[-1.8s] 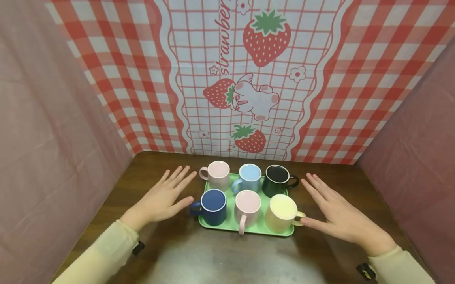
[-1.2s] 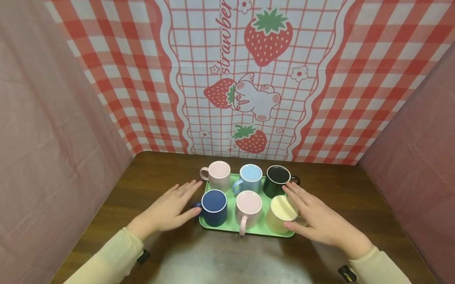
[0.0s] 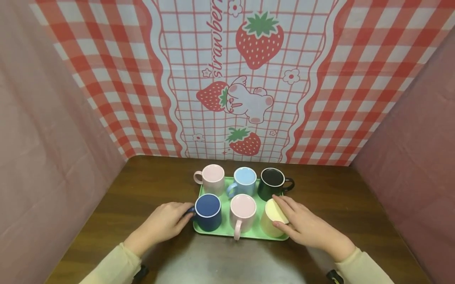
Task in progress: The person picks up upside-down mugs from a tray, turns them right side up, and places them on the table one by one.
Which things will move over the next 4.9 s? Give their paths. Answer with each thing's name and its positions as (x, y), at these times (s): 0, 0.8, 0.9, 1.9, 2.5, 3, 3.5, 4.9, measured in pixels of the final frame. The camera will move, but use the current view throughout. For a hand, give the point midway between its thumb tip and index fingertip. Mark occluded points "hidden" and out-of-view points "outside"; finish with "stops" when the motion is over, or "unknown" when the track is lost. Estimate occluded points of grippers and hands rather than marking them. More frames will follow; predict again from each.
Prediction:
dark blue mug: (208, 212) (208, 212) (208, 212) (209, 212) (209, 210) (209, 189) (208, 176) (234, 161)
left hand: (198, 210) (197, 212) (196, 212) (196, 212) (194, 208) (199, 192) (206, 191) (239, 180)
right hand: (277, 208) (277, 210) (277, 209) (277, 210) (276, 210) (277, 210) (275, 210) (254, 177)

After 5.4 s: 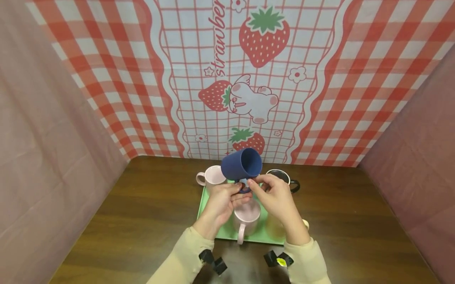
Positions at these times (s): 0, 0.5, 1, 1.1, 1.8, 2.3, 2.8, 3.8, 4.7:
dark blue mug: (241, 165) (240, 166) (240, 166) (240, 166) (243, 165) (243, 164) (243, 162) (253, 158) (278, 153)
right hand: (253, 182) (249, 184) (250, 185) (250, 185) (251, 186) (251, 184) (251, 182) (261, 178) (285, 171)

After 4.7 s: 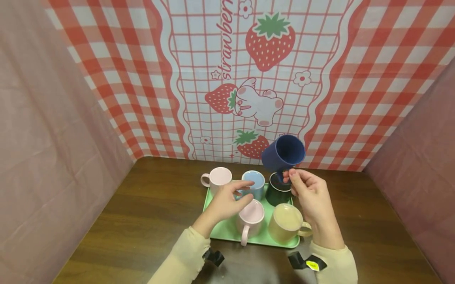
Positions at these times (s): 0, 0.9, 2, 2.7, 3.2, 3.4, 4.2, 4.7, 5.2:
dark blue mug: (283, 155) (310, 158) (323, 171) (317, 173) stops
left hand: (257, 189) (259, 209) stops
right hand: (290, 173) (314, 171) (328, 181) (322, 182) (322, 181) (322, 181) (328, 179) (306, 179) (290, 198)

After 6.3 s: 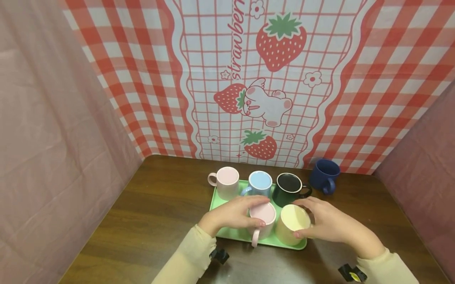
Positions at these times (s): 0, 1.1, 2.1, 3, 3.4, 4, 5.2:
pale yellow mug: (293, 224) (293, 224) (300, 213) (291, 171) (303, 156) (313, 163) (298, 166)
right hand: (295, 219) (318, 229) (321, 202) (303, 179) (301, 172) (297, 177) (287, 183)

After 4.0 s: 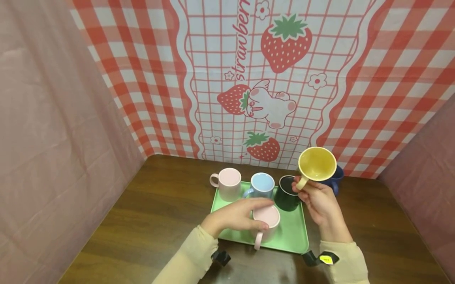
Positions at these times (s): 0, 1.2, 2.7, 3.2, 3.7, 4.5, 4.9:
pale yellow mug: (317, 166) (301, 169) (278, 172) (276, 173) (272, 174) (273, 172) (272, 170)
left hand: (274, 213) (274, 213) (271, 189) (273, 192) (274, 195) (272, 194) (268, 190)
right hand: (300, 179) (289, 186) (274, 189) (271, 191) (268, 194) stops

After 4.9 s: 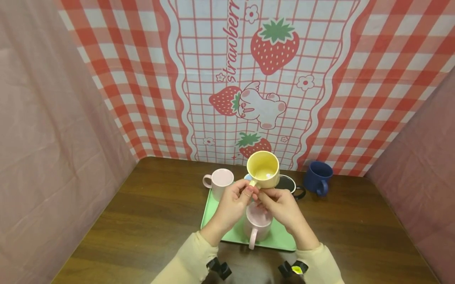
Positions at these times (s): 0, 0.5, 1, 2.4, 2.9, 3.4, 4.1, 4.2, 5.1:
pale yellow mug: (263, 170) (262, 169) (248, 162) (179, 156) (171, 163) stops
left hand: (260, 188) (257, 186) (244, 178) (181, 167) (174, 171) (177, 173) (174, 170) stops
right hand: (260, 194) (266, 195) (276, 195) (260, 215) (260, 215) (261, 214) (261, 214) (260, 214) (269, 207)

